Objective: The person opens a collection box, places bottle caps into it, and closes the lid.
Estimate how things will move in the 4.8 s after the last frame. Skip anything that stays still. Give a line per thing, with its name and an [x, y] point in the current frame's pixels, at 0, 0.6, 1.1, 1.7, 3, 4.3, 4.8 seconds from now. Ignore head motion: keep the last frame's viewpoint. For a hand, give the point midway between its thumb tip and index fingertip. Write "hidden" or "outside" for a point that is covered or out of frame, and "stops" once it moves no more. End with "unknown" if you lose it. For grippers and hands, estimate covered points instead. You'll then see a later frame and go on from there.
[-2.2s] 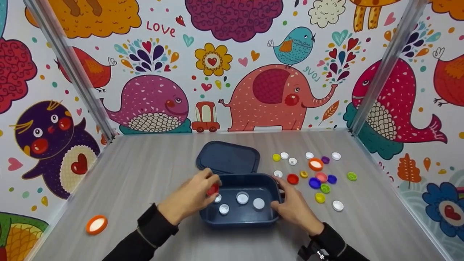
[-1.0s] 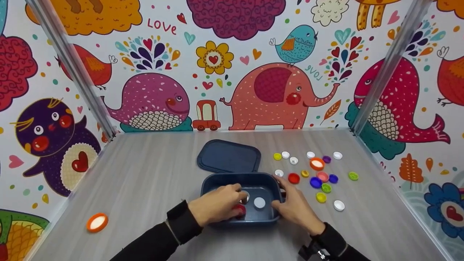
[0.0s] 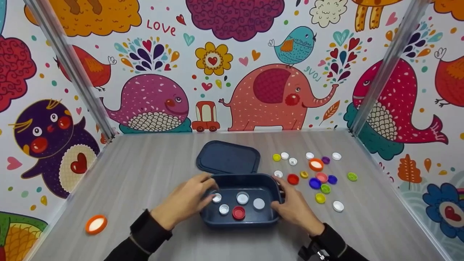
large orange cap with white liner: [96, 225] [96, 225] [99, 220] [103, 214] [163, 187] [227, 193] [228, 194]
left hand: [215, 198] [165, 201] [117, 210] [103, 223] [168, 189] [232, 198] [231, 195]

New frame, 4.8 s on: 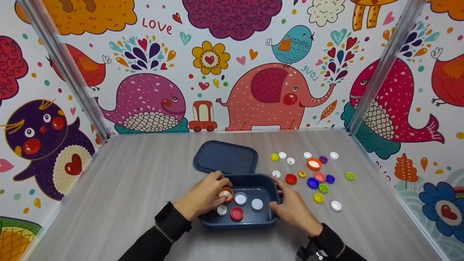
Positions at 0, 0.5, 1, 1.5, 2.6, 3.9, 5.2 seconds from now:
white bottle cap: [334, 155] [334, 155] [334, 155] [334, 155] [334, 155] [326, 153] [255, 197]
left hand: [229, 196] [224, 193] [207, 186] [203, 190] stops
right hand: [270, 194] [270, 194] [270, 194] [270, 192] [329, 157] [322, 159] [251, 204]

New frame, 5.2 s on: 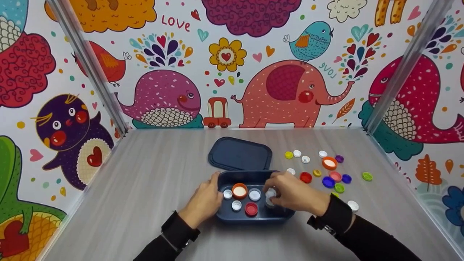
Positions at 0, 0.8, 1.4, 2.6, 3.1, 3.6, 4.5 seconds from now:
white bottle cap: [270, 194] [265, 210] stops
purple bottle cap: [339, 159] [339, 159] [339, 159] [339, 159] [339, 159] [340, 158] [319, 158]
right hand: [266, 200] [261, 206] [271, 193] [326, 156] [334, 161] [335, 164] [312, 163]

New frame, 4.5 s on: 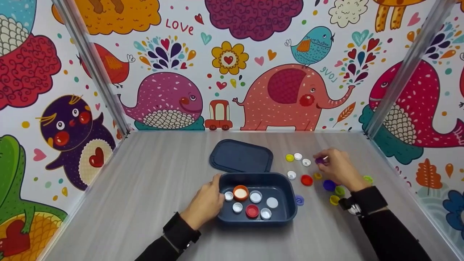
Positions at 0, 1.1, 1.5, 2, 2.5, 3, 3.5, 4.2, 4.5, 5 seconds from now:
purple bottle cap: [320, 161] [273, 184] [270, 188] [270, 190] stops
right hand: [313, 165] [270, 191] [265, 193] [266, 193] [273, 188] [282, 177] [298, 165] [320, 161] [325, 164] [324, 167]

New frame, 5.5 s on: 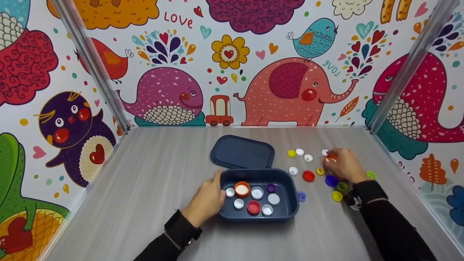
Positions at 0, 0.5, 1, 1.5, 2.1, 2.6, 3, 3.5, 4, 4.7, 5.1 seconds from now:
large orange cap with white liner: [331, 159] [322, 156] [307, 160] [292, 166] [279, 187] [278, 199] [279, 209] stops
right hand: [324, 162] [314, 159] [301, 162] [285, 170] [271, 194] [271, 206] [269, 205] [270, 200] [276, 192] [303, 175] [320, 172]

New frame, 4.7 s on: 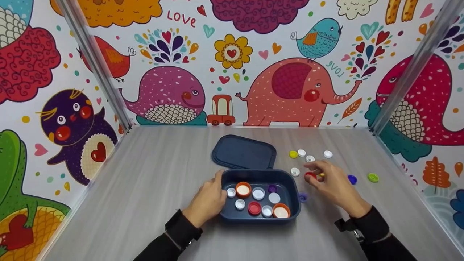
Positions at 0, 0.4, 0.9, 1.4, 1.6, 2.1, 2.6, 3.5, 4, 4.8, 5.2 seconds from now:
lime green bottle cap: [373, 178] [373, 178] hidden hidden hidden [367, 177] [365, 174] [333, 170] [304, 177] [283, 195] [284, 196]
right hand: [305, 176] [322, 173] [351, 173] [360, 177] [361, 177] [362, 182] [360, 178] [325, 175] [298, 183] [280, 195] [281, 193]

